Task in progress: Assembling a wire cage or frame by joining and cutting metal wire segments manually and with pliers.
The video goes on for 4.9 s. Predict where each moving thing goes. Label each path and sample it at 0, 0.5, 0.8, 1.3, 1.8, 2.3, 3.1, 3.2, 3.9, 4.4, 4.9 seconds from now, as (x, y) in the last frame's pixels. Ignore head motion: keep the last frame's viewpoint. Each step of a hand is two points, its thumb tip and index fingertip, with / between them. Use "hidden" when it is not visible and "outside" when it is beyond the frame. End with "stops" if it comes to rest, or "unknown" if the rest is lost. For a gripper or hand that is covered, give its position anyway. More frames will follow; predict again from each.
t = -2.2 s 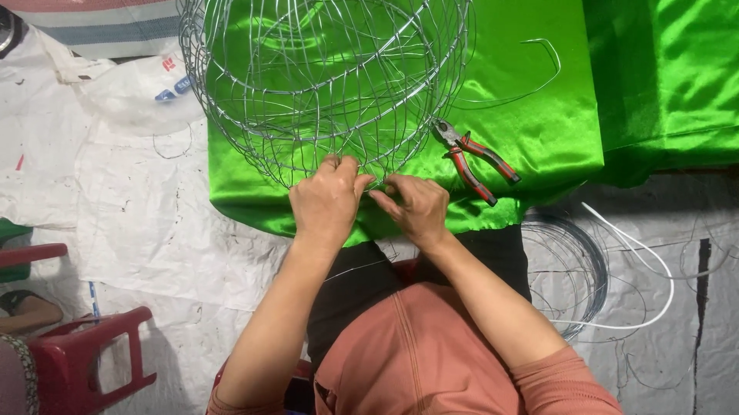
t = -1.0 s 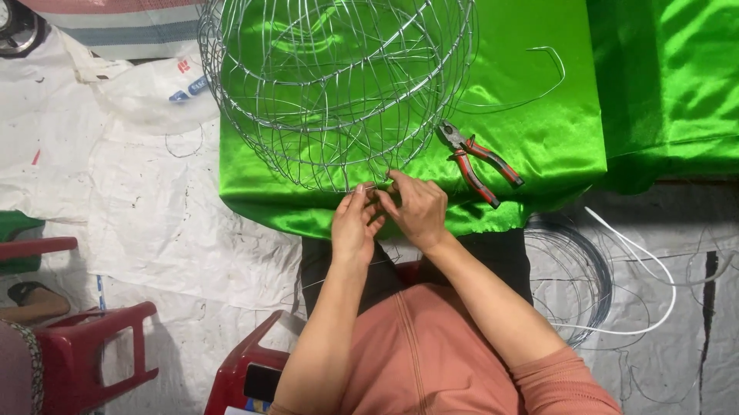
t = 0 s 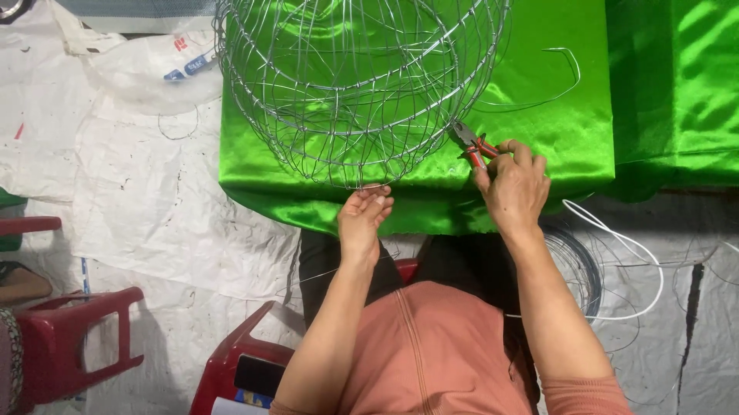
red and black pliers: (482, 156) (468, 230) (408, 247) (409, 241) (409, 245) (402, 247) (405, 246) (405, 246) (416, 236) (428, 234) (435, 232)
left hand: (384, 199)/(377, 187) (377, 213)/(383, 197) (381, 195)/(384, 170) (390, 176)/(397, 174) (392, 176)/(396, 174) (394, 176)/(398, 175) (398, 175)/(398, 178) (401, 174)/(402, 177) (423, 176)/(424, 169) (433, 172)/(432, 164) (449, 170)/(451, 163)
right hand: (481, 172)/(491, 173) (463, 261)/(462, 250) (406, 288)/(400, 268) (399, 287)/(393, 264) (393, 287)/(389, 264) (382, 281)/(383, 262) (384, 281)/(383, 259) (385, 283)/(384, 261) (394, 272)/(389, 256) (393, 272)/(393, 252) (399, 259)/(401, 248)

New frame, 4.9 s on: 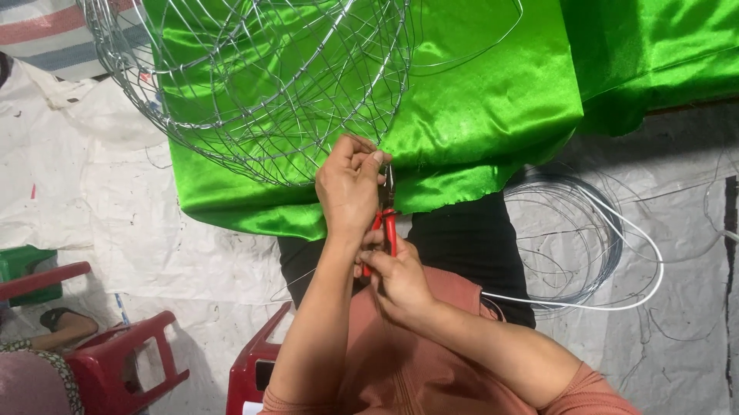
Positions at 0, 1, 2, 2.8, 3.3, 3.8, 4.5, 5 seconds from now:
round silver wire cage: (253, 60) (246, 61) (268, 68) (297, 72) (303, 75) (303, 74) (302, 65) (304, 65)
red and black pliers: (386, 221) (400, 215) (436, 204) (423, 156) hidden hidden (405, 219) (404, 217)
left hand: (379, 156)/(378, 149) (372, 148)/(367, 147) (358, 179)/(359, 169) (378, 199)/(345, 178) (357, 187)/(347, 190) (358, 182)/(345, 191) (357, 184)/(345, 186) (351, 196)/(339, 209)
right hand: (357, 255)/(357, 243) (402, 263)/(411, 253) (445, 234)/(437, 213) (372, 176)/(370, 175) (360, 169)/(353, 175) (387, 229)/(388, 199) (389, 258)/(394, 231) (398, 256)/(404, 240)

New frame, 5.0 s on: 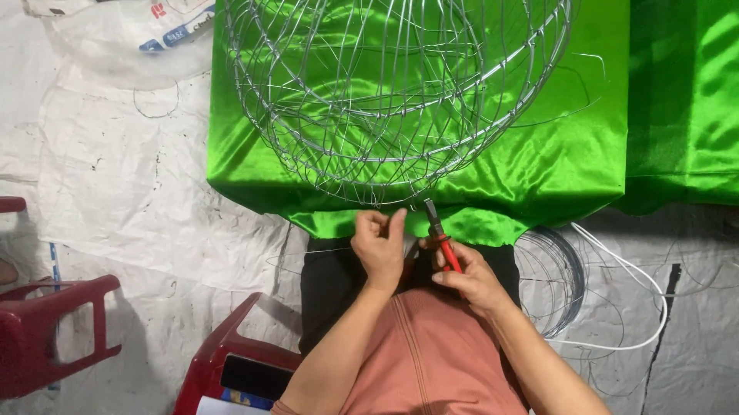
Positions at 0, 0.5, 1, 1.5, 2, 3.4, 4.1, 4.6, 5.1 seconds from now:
round silver wire cage: (395, 71) (395, 74) (396, 71) (396, 67) (407, 68) (395, 50) (395, 53) (400, 61) (406, 65)
red and black pliers: (443, 243) (442, 250) (437, 242) (427, 264) (446, 256) (429, 234) (423, 227) (423, 231) (420, 236)
left hand: (401, 211)/(385, 220) (389, 199)/(398, 198) (389, 200)/(376, 188) (389, 200)/(400, 195) (399, 215)/(384, 225) (405, 192)/(375, 205) (398, 195)/(376, 211) (395, 199)/(374, 218) (392, 196)/(381, 205)
right hand: (430, 280)/(438, 265) (428, 291)/(436, 278) (432, 280)/(434, 264) (431, 296)/(426, 276) (442, 301)/(443, 283) (438, 269)/(421, 250) (435, 257)/(420, 244) (432, 262)/(420, 246) (430, 262)/(422, 249)

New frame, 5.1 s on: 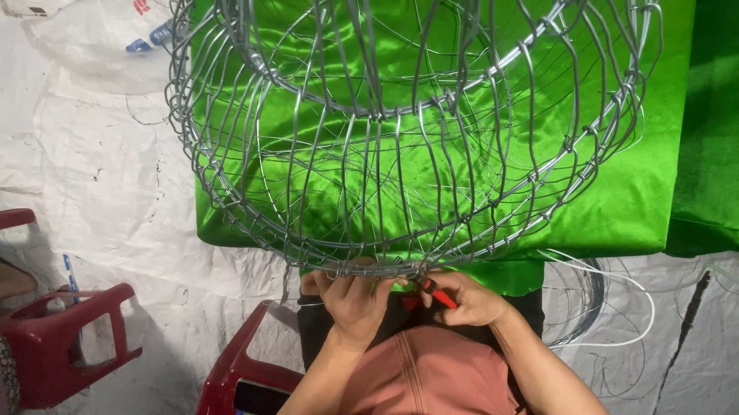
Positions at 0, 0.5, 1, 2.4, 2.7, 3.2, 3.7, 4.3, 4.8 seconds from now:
round silver wire cage: (410, 121) (416, 127) (411, 128) (411, 117) (405, 118) (411, 111) (419, 132) (425, 157) (425, 157)
red and black pliers: (428, 289) (444, 294) (455, 297) (454, 286) (451, 285) (455, 285) (460, 278) (456, 302) (570, 211)
left hand: (395, 274)/(383, 276) (374, 256)/(375, 272) (370, 258)/(375, 267) (410, 274)/(386, 269) (412, 275)/(383, 268) (414, 267)/(390, 275) (415, 260)/(387, 266) (392, 287)/(382, 276) (286, 306)/(249, 280)
right hand: (439, 318)/(430, 306) (451, 327)/(435, 313) (474, 325)/(456, 295) (476, 313)/(465, 293) (470, 312)/(461, 295) (457, 287)/(467, 293) (469, 273)/(466, 278) (458, 338)/(445, 308) (540, 241)/(561, 217)

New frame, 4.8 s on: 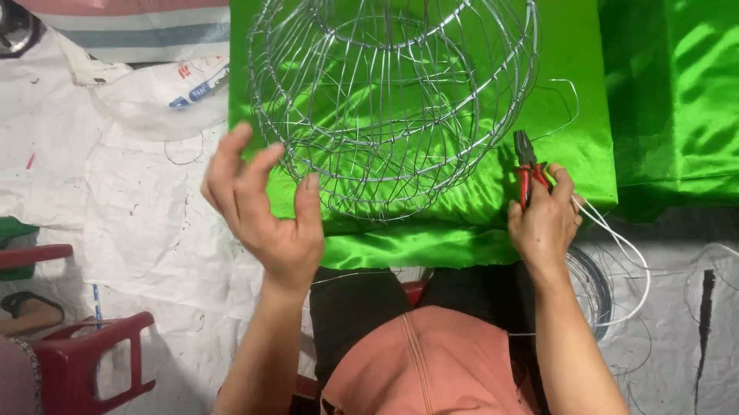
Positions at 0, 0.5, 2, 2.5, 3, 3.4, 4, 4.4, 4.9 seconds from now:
round silver wire cage: (393, 90) (393, 90) (340, 5) (355, 42) (357, 34) (357, 34) (358, 31) (356, 30) (355, 36)
red and black pliers: (531, 175) (521, 163) stops
left hand: (306, 168)/(283, 146) (388, 233)/(388, 220) outside outside outside outside (379, 12)/outside (377, 19)/outside (265, 124)/(216, 96)
right hand: (514, 208)/(528, 186) (453, 217)/(448, 210) (562, 95)/(592, 66) (469, 97)/(486, 68) (440, 109)/(478, 77) (437, 104)/(468, 72) (453, 95)/(468, 77) (464, 83)/(468, 84) (452, 100)/(473, 75)

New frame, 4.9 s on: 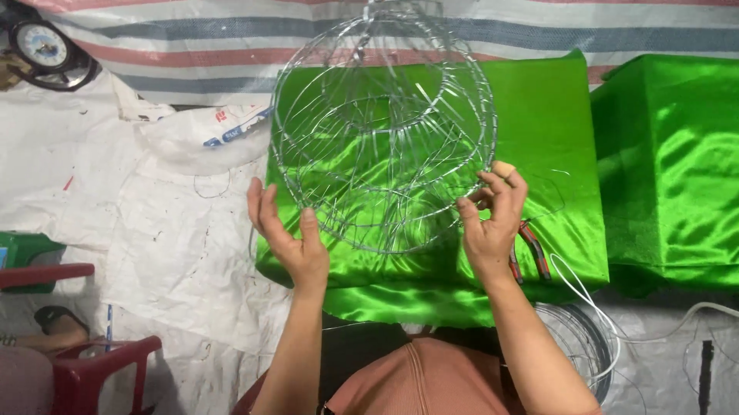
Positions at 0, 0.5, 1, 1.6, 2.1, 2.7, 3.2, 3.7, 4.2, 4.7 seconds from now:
round silver wire cage: (385, 133) (398, 131) (392, 130) (396, 125) (392, 125) (406, 121) (412, 122) (413, 125) (414, 128) (418, 129)
left hand: (307, 207)/(271, 184) (354, 268)/(339, 255) (376, 258)/(356, 244) (379, 243)/(372, 242) (370, 253)/(363, 243) (385, 254)/(381, 243) (379, 253)/(377, 249) (393, 248)/(391, 247) (392, 249)/(390, 248) (387, 267)/(388, 261)
right hand: (462, 194)/(481, 174) (473, 194)/(493, 172) (389, 246)/(393, 252) (396, 243)/(394, 248) (428, 262)/(439, 245) (436, 234)/(433, 241) (451, 234)/(451, 244) (452, 235)/(453, 245) (453, 238)/(452, 246) (461, 239)/(459, 246)

